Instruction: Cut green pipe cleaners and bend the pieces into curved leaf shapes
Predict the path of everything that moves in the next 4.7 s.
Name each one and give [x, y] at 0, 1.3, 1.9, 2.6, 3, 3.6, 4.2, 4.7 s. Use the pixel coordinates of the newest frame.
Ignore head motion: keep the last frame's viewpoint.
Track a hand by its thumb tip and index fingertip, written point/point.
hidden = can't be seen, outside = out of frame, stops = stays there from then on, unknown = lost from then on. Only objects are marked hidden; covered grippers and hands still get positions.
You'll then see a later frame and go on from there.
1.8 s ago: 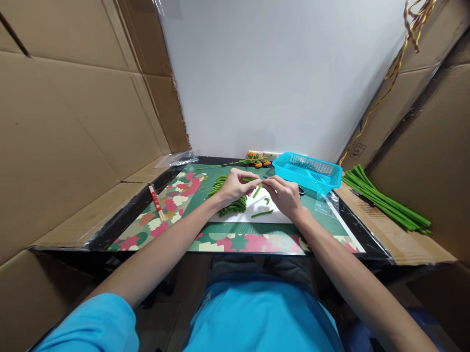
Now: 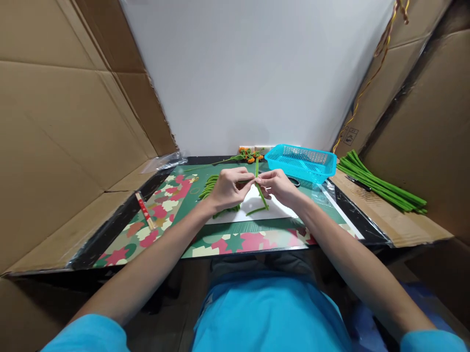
long green pipe cleaner: [257, 180] [258, 174] [255, 168] [266, 167] [264, 165] [274, 158] [271, 161] [251, 170]
left hand: [255, 182]/[257, 186] [258, 172]/[256, 176] [252, 165]/[246, 178] [253, 176]/[256, 177] [252, 167]/[251, 177] [266, 186]/[262, 179] [260, 178]/[257, 185] [247, 165]/[245, 178]
right hand: [250, 177]/[260, 189] [252, 170]/[261, 179] [257, 166]/[260, 177] [261, 162]/[262, 176] [260, 162]/[259, 173] [275, 154]/[273, 157] [272, 157]/[270, 159] [252, 179]/[252, 177]

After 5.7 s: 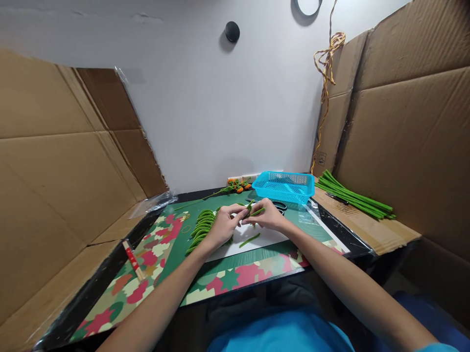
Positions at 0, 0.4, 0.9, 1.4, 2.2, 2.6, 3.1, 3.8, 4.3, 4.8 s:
long green pipe cleaner: [250, 208] [249, 202] [250, 203] [251, 204] [253, 206] [252, 205] [259, 204] stops
left hand: [251, 210]/[252, 216] [250, 210]/[251, 213] [252, 212]/[251, 222] [253, 212]/[247, 220] [252, 213]/[243, 222] [251, 212]/[246, 222] [254, 215]/[256, 221] [256, 217]/[257, 223] [256, 217]/[251, 226] [256, 213]/[247, 227]
right hand: [241, 222]/[247, 223] [247, 205]/[254, 212] [245, 206]/[252, 215] [254, 195]/[254, 201] [252, 198]/[258, 205] [250, 200]/[257, 210] [246, 204]/[258, 218] [246, 203]/[258, 214] [247, 202]/[258, 213] [250, 200]/[262, 215]

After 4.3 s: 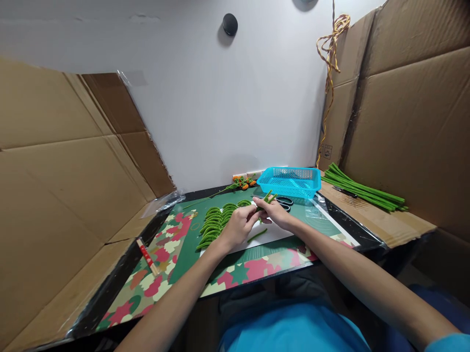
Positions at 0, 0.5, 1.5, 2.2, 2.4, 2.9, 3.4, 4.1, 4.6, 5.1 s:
long green pipe cleaner: [266, 200] [265, 202] [256, 202] [255, 203] [253, 203] stops
left hand: [262, 212]/[258, 221] [262, 208]/[254, 222] [259, 204]/[254, 208] [260, 205]/[252, 207] [256, 201]/[249, 205] [262, 206]/[254, 206] [259, 205]/[254, 206] [258, 204]/[254, 207] [254, 200]/[250, 209] [254, 202]/[250, 213]
right hand: [253, 198]/[264, 208] [255, 195]/[268, 210] [253, 201]/[257, 203] [258, 201]/[261, 204] [259, 198]/[262, 202] [255, 198]/[259, 201] [256, 197]/[258, 194] [254, 197]/[256, 197] [256, 204]/[251, 204] [253, 201]/[252, 203]

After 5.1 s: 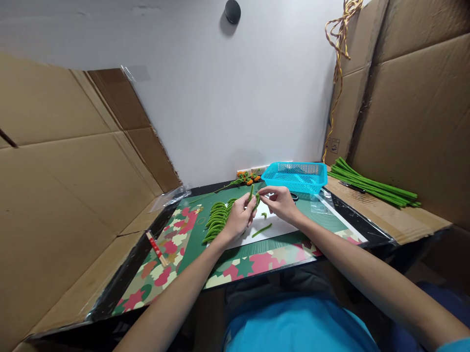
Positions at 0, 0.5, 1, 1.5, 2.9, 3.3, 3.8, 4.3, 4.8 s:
long green pipe cleaner: [254, 198] [254, 197] [256, 200] [255, 197] [219, 186] [220, 188] [220, 186] [262, 224] [265, 232]
short green pipe cleaner piece: [261, 230] [261, 230] [261, 230] [261, 230] [260, 231] [238, 234] hidden hidden hidden
left hand: [258, 197]/[254, 207] [258, 200]/[254, 206] [261, 201]/[258, 210] [260, 200]/[259, 208] [227, 186]/[226, 190] [227, 188]/[226, 192] [228, 186]/[227, 192] [271, 223]/[270, 232] [274, 229]/[270, 241]
right hand: [257, 196]/[256, 197] [257, 198]/[254, 196] [263, 192]/[260, 193] [260, 197]/[260, 199] [249, 218]/[249, 218] [232, 237]/[235, 235] [237, 229]/[237, 226] [275, 206]/[277, 214] [273, 226]/[273, 232]

